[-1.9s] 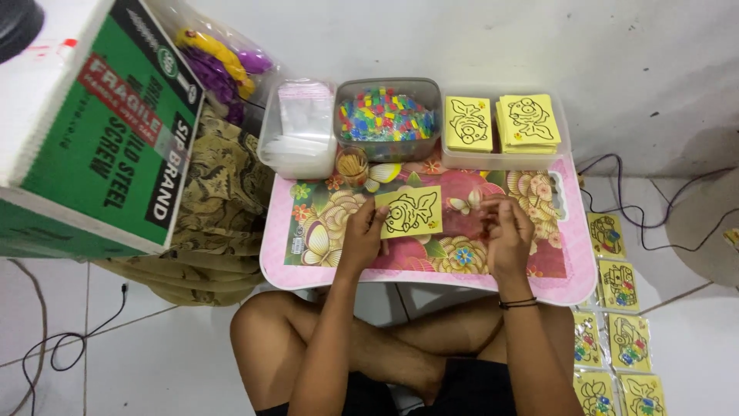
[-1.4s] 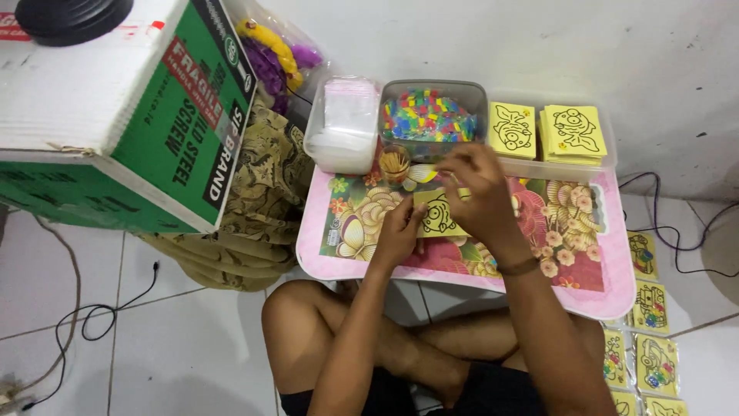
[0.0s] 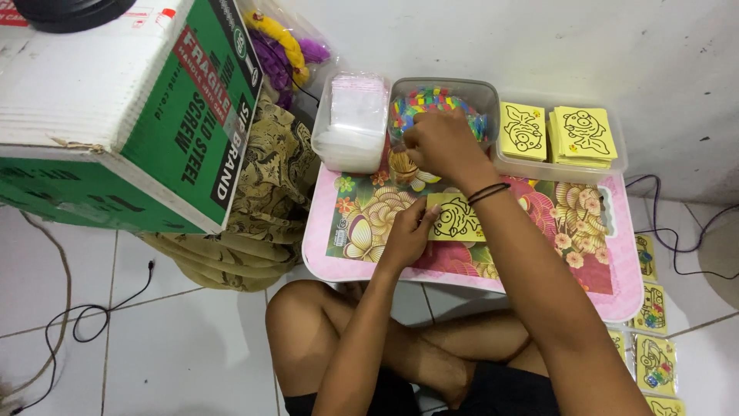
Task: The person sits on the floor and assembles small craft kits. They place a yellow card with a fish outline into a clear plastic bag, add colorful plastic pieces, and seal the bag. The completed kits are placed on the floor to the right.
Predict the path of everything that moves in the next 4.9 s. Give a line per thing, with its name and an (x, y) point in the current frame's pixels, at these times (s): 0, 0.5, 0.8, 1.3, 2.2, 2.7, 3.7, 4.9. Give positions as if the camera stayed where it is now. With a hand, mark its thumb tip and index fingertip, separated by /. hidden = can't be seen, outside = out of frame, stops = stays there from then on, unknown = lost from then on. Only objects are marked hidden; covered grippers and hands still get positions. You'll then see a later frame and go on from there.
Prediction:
yellow fish card: (456, 217) (458, 219) (457, 215) (457, 215) (455, 214) (451, 215) (446, 205) (459, 210)
clear plastic bag: (461, 217) (468, 218) (467, 215) (468, 215) (472, 213) (469, 215) (462, 204) (474, 209)
wooden toothpick: hidden (497, 163) (532, 194) (537, 209) (507, 204) (499, 218) hidden hidden
left hand: (435, 208)/(443, 206) (436, 211)/(440, 212) (436, 206)/(440, 210) (436, 206)/(440, 200) (427, 205)/(436, 198) (418, 201)/(432, 199) (440, 206)/(430, 188) (449, 224)/(439, 199)
right hand: (414, 147)/(413, 152) (517, 164)/(522, 159) (546, 190)/(547, 186) (558, 211)/(553, 210) (521, 213)/(520, 212) (505, 224)/(507, 216) (483, 234)/(469, 212) (495, 226)/(474, 229)

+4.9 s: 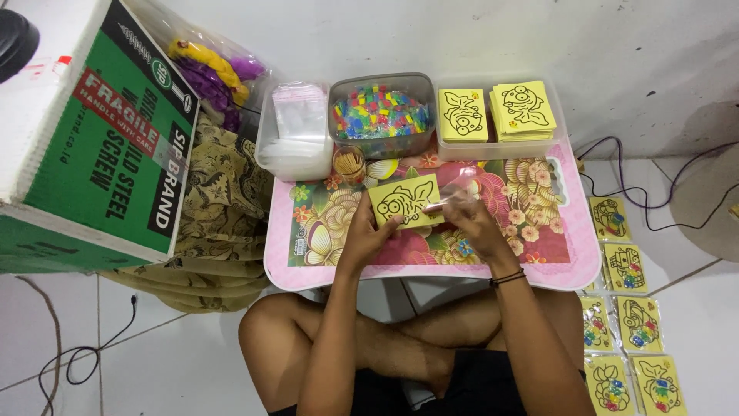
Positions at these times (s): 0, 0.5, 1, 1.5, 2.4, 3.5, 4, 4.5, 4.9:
yellow fish card: (406, 203) (409, 205) (403, 199) (401, 200) (408, 214) (405, 211) (411, 213) (412, 221) (417, 224)
clear plastic bag: (421, 200) (423, 201) (417, 196) (410, 196) (416, 214) (420, 211) (422, 213) (422, 221) (425, 224)
packet of colorful pieces: hidden hidden hidden hidden hidden (439, 200) (416, 204) (410, 214) (408, 212)
left hand: (401, 218)/(389, 195) (399, 215)/(391, 194) (392, 212)/(382, 188) (381, 205)/(384, 190) (385, 208)/(388, 186) (379, 206)/(384, 197) (386, 211)/(390, 195) (396, 216)/(396, 204) (394, 215)/(399, 203)
right hand: (440, 214)/(424, 220) (439, 212)/(429, 216) (471, 186)/(455, 193) (492, 132)/(494, 131) (387, 96)/(380, 95) (452, 200)/(459, 189) (425, 216)/(427, 186) (428, 221)/(427, 212) (427, 215)/(432, 211)

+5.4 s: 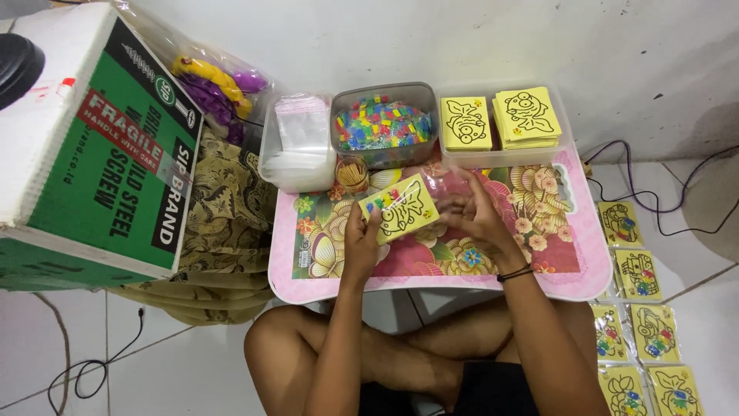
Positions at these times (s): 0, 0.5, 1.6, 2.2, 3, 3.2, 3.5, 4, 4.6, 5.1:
yellow fish card: (400, 208) (429, 230) (425, 238) (425, 233) (430, 220) (433, 223) (459, 205) (689, 245) (612, 239) (565, 216)
clear plastic bag: (412, 202) (429, 217) (425, 232) (424, 229) (428, 219) (431, 221) (459, 205) (686, 244) (612, 239) (564, 216)
packet of colorful pieces: (385, 202) (433, 242) (430, 251) (430, 244) (437, 228) (439, 230) (466, 215) (689, 260) (615, 248) hidden
left hand: (374, 210)/(378, 200) (399, 221)/(402, 211) (397, 223)/(382, 194) (396, 219)/(390, 199) (398, 218)/(392, 202) (401, 222)/(394, 203) (396, 218)/(397, 210) (397, 223)/(399, 221) (382, 232)/(382, 230) (358, 237)/(356, 236)
right hand: (441, 218)/(455, 166) (442, 202)/(462, 160) (440, 209)/(439, 182) (438, 207)/(439, 211) (441, 205)/(442, 188) (444, 208)/(440, 200) (477, 190)/(473, 180) (729, 248)/(727, 228) (623, 238)/(630, 225) (576, 218)/(580, 205)

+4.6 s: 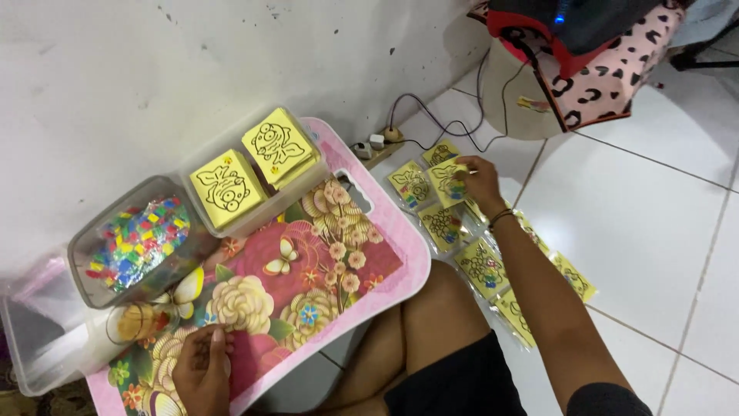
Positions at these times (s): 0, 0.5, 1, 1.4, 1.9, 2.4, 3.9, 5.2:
yellow fish card: (450, 181) (412, 179) (409, 178) (408, 178) (409, 178) (404, 181) hidden hidden
clear plastic bag: (450, 181) (411, 179) (408, 178) (407, 178) (408, 178) (404, 181) hidden hidden
clear plastic bag: hidden hidden hidden hidden hidden hidden (57, 323) (219, 337)
left hand: (219, 336)/(221, 330) (214, 343)/(215, 339) (211, 342)/(218, 341) (215, 336)/(218, 331) (216, 334)/(219, 328) (218, 329)/(223, 322) (208, 343)/(208, 331) (228, 332)/(214, 316)
right hand: (457, 176)/(455, 162) (420, 176)/(416, 162) (402, 195)/(401, 181) (403, 199)/(401, 185) (404, 197)/(403, 179) (413, 162)/(416, 160) (80, 323)/(73, 322) (239, 339)/(235, 325)

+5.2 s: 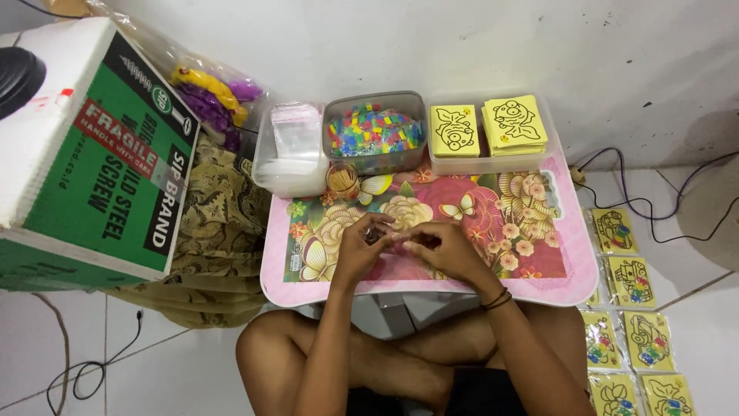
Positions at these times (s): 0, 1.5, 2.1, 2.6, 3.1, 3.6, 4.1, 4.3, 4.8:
clear plastic bag: (390, 237) (414, 244) (392, 251) stops
yellow fish card: (454, 129) (454, 129) (454, 129) (454, 129) (456, 128) (457, 126) (458, 129) (471, 129) (470, 180)
left hand: (399, 238)/(394, 221) (406, 244)/(405, 236) (403, 240)/(396, 236) stops
right hand: (407, 248)/(404, 237) (423, 227)/(424, 228) (441, 127)/(446, 133) (450, 131)/(444, 104) (453, 145)/(456, 101) (449, 146)/(446, 101) (465, 127)/(464, 98) (500, 121)/(504, 108) (492, 189)/(500, 185)

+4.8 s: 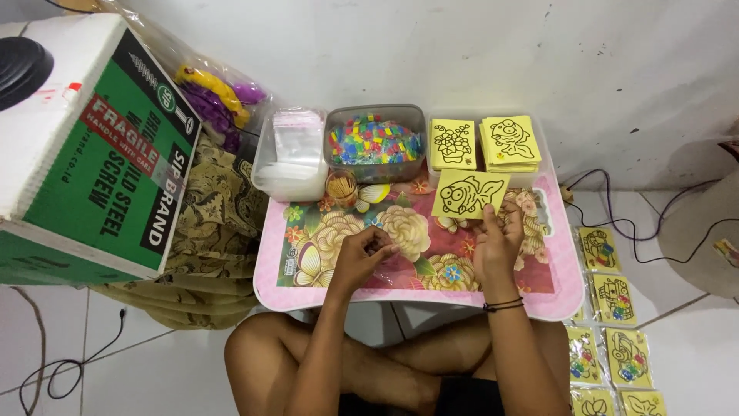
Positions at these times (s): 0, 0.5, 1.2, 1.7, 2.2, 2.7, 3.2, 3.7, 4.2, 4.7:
clear plastic bag: (390, 263) (389, 266) (381, 238) (404, 234) stops
yellow fish card: (470, 194) (471, 194) (484, 208) (462, 229) (456, 224) stops
left hand: (399, 252)/(391, 247) (400, 253)/(394, 249) (390, 229)/(385, 227) (391, 234)/(390, 238) (385, 236)/(389, 241) (388, 241)/(390, 244) (380, 239)/(390, 244) (381, 237)/(390, 243) (380, 237)/(390, 245) (387, 234)/(396, 243)
right hand: (491, 204)/(499, 201) (489, 210)/(501, 205) (526, 223)/(502, 203) (495, 221)/(476, 217) (491, 214)/(473, 210) (488, 213)/(475, 210) (482, 216)/(472, 208) stops

